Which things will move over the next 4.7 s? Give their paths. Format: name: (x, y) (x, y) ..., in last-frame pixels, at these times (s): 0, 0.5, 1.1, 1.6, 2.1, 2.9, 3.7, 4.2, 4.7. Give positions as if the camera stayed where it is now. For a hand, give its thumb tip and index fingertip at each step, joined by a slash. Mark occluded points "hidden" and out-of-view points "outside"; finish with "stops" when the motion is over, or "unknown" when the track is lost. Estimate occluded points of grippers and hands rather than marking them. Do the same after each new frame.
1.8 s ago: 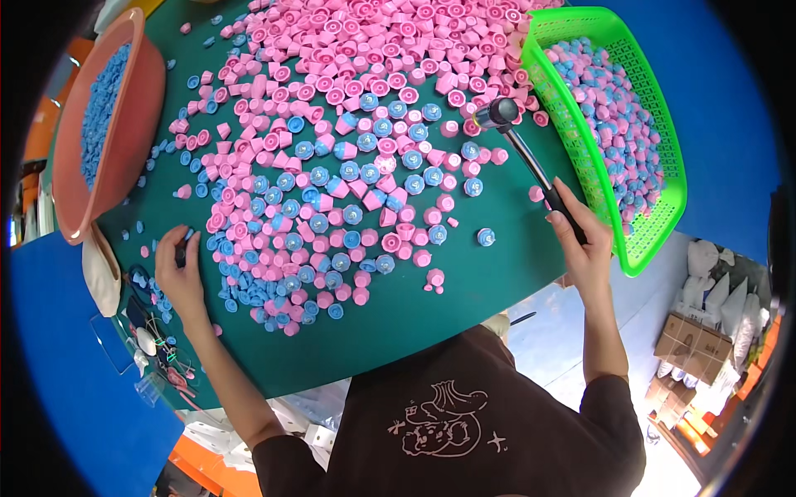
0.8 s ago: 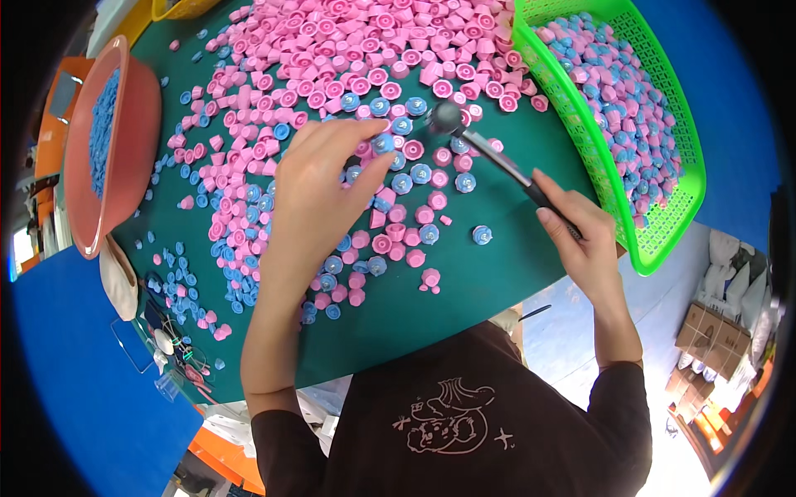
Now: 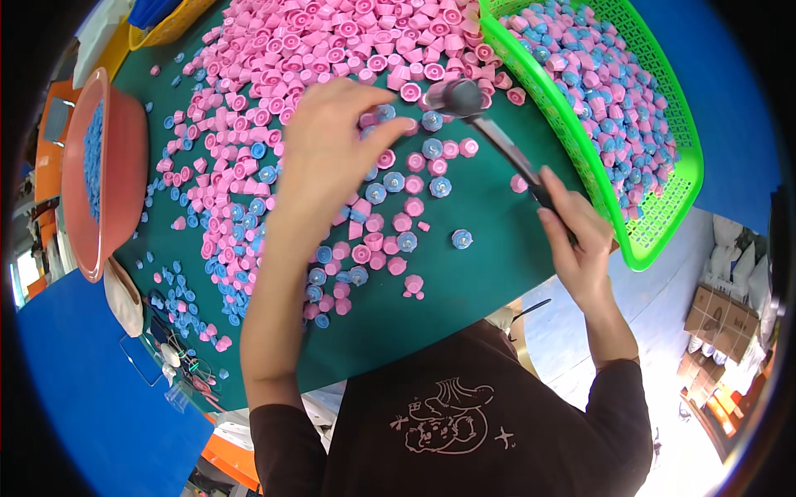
mallet with steel shaft and black grip: (512, 154) (516, 126) (503, 129) (488, 144) (506, 129) (501, 138) (499, 122) (507, 106) (492, 123)
small blue plastic cap: hidden hidden (196, 221) (207, 233) (246, 145) (411, 89) (396, 101) stops
left hand: (396, 126)/(379, 105) (191, 219)/(185, 214) (199, 225)/(188, 218) (215, 235)/(202, 231) (252, 163)/(236, 143) (412, 104)/(408, 86) (367, 90)/(358, 70) (183, 207)/(177, 201) (208, 222)/(196, 220)
right hand: (539, 208)/(537, 167) (541, 182)/(540, 145) (529, 184)/(531, 145) (517, 196)/(519, 154) (529, 189)/(532, 148) (527, 188)/(527, 151) (528, 178)/(527, 135) (533, 163)/(530, 123) (519, 173)/(518, 132)

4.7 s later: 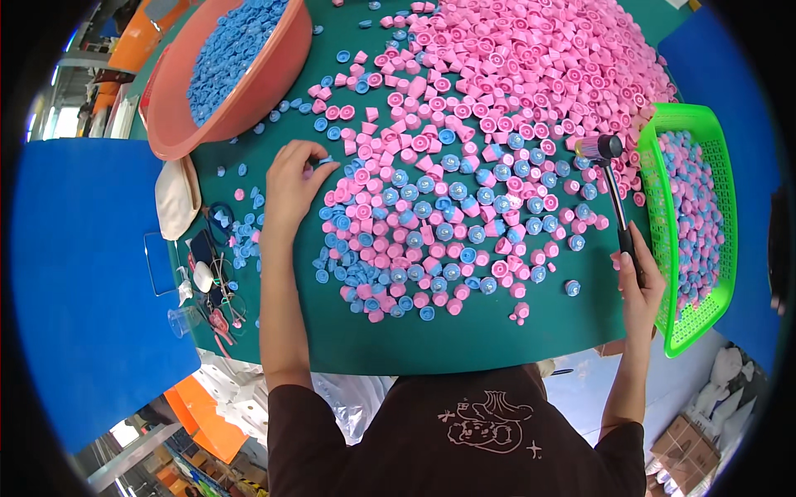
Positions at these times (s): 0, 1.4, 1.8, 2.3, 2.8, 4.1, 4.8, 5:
mallet with steel shaft and black grip: (618, 209) (652, 186) (605, 206) (564, 251) (595, 252) (571, 257) (568, 257) (591, 261)
left hand: (336, 166)/(324, 157) (342, 158)/(333, 141) (343, 140)/(335, 133) (327, 133)/(320, 123) (318, 133)/(309, 130) (501, 234)/(504, 216) (331, 215)/(320, 200) (264, 235)/(258, 228)
right hand: (623, 254)/(632, 223) (640, 224)/(636, 204) (612, 252)/(615, 219) (590, 291)/(592, 256) (601, 298)/(608, 271) (584, 302)/(593, 268) (590, 303)/(593, 270) (601, 308)/(609, 276)

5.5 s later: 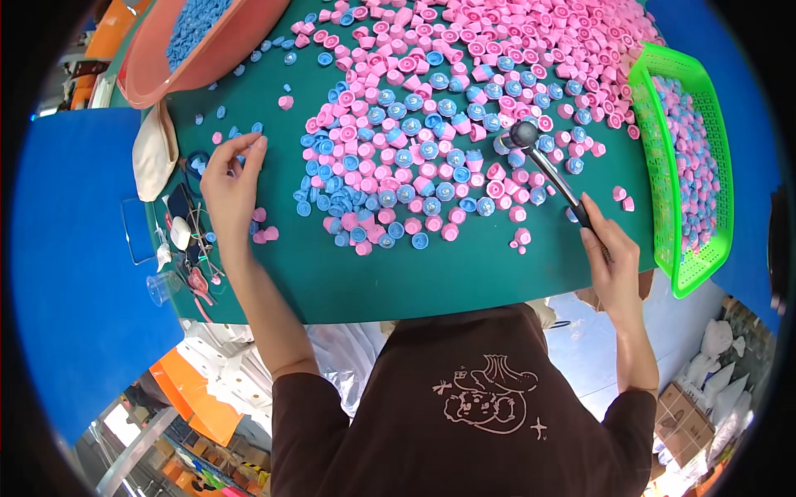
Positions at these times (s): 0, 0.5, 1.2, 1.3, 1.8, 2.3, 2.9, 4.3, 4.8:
mallet with steel shaft and black grip: (557, 181) (580, 187) (567, 211) (556, 213) (563, 218) (569, 219) (581, 196) (566, 215) (568, 229)
small blue plastic cap: hidden hidden (327, 70) (327, 66) (449, 143) (501, 174) stops
small blue plastic cap: hidden hidden hidden hidden hidden hidden hidden (350, 202) (490, 189)
left hand: (260, 146)/(254, 140) (293, 106)/(280, 98) (325, 77)/(319, 65) (327, 75)/(318, 62) (449, 158)/(442, 135) (502, 190)/(499, 168) (252, 181)/(242, 175) (359, 215)/(343, 198) (494, 200)/(489, 182)
right hand: (587, 235)/(588, 197) (597, 234)/(604, 197) (586, 257)/(592, 221) (579, 259)/(582, 221) (587, 263)/(590, 228) (586, 263)/(593, 227) (593, 253)/(599, 219) (584, 267)/(589, 231) (583, 272)/(590, 237)

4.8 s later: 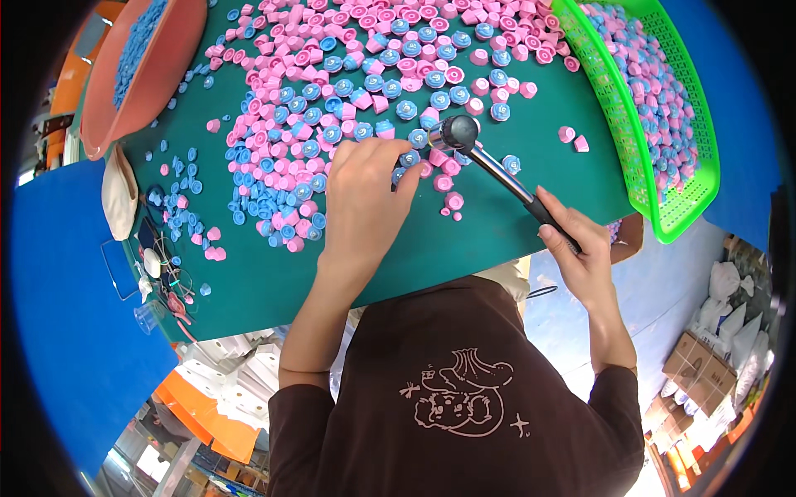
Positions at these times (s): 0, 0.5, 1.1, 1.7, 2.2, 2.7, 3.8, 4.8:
mallet with steel shaft and black grip: (511, 184) (483, 187) (513, 194) (521, 186) (531, 173) (533, 171) (519, 205) (544, 140)
small blue plastic cap: hidden hidden hidden hidden hidden (246, 243) hidden (431, 161)
small pink plastic cup: (214, 234) (214, 234) (215, 233) (235, 242) (273, 254) stops
left hand: (417, 168)/(405, 151) (312, 183)/(291, 162) (220, 238)/(204, 230) (237, 246)/(223, 240) (216, 233)/(208, 236) (252, 249)/(238, 241) (387, 176)/(374, 150) (212, 228)/(206, 228)
right hand: (539, 230)/(540, 189) (528, 231)/(519, 191) (544, 240)/(539, 204) (554, 231)/(548, 194) (554, 220)/(555, 178) (556, 221)/(558, 183) (546, 246)/(547, 207) (565, 193)/(569, 150)

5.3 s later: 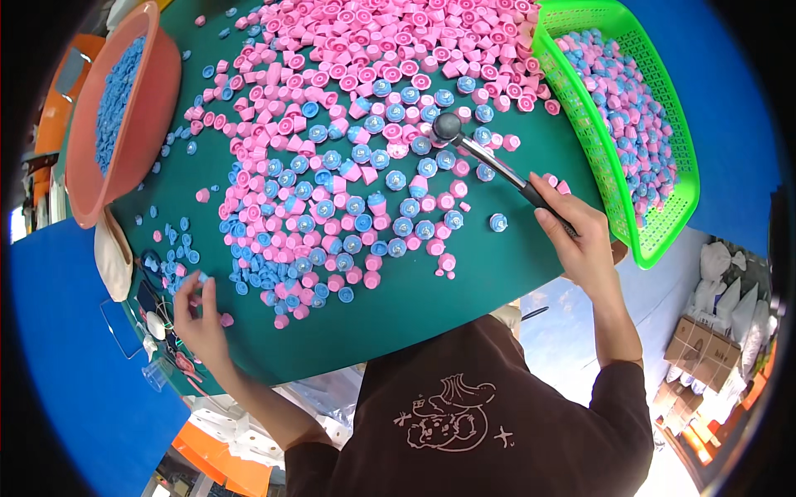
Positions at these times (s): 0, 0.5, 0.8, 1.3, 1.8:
mallet with steel shaft and black grip: (506, 173) (522, 168) (521, 170) (513, 165) (491, 159)
small blue plastic cap: (201, 277) (434, 115) hidden hidden hidden
left hand: (213, 282)/(200, 272) (430, 153)/(437, 134) (429, 152)/(437, 131) (209, 201)/(199, 185) (190, 253)/(180, 249)
right hand: (539, 217)/(535, 178) (548, 213)/(547, 176) (547, 215)/(546, 178) (544, 214)/(537, 175) (535, 198)/(522, 165)

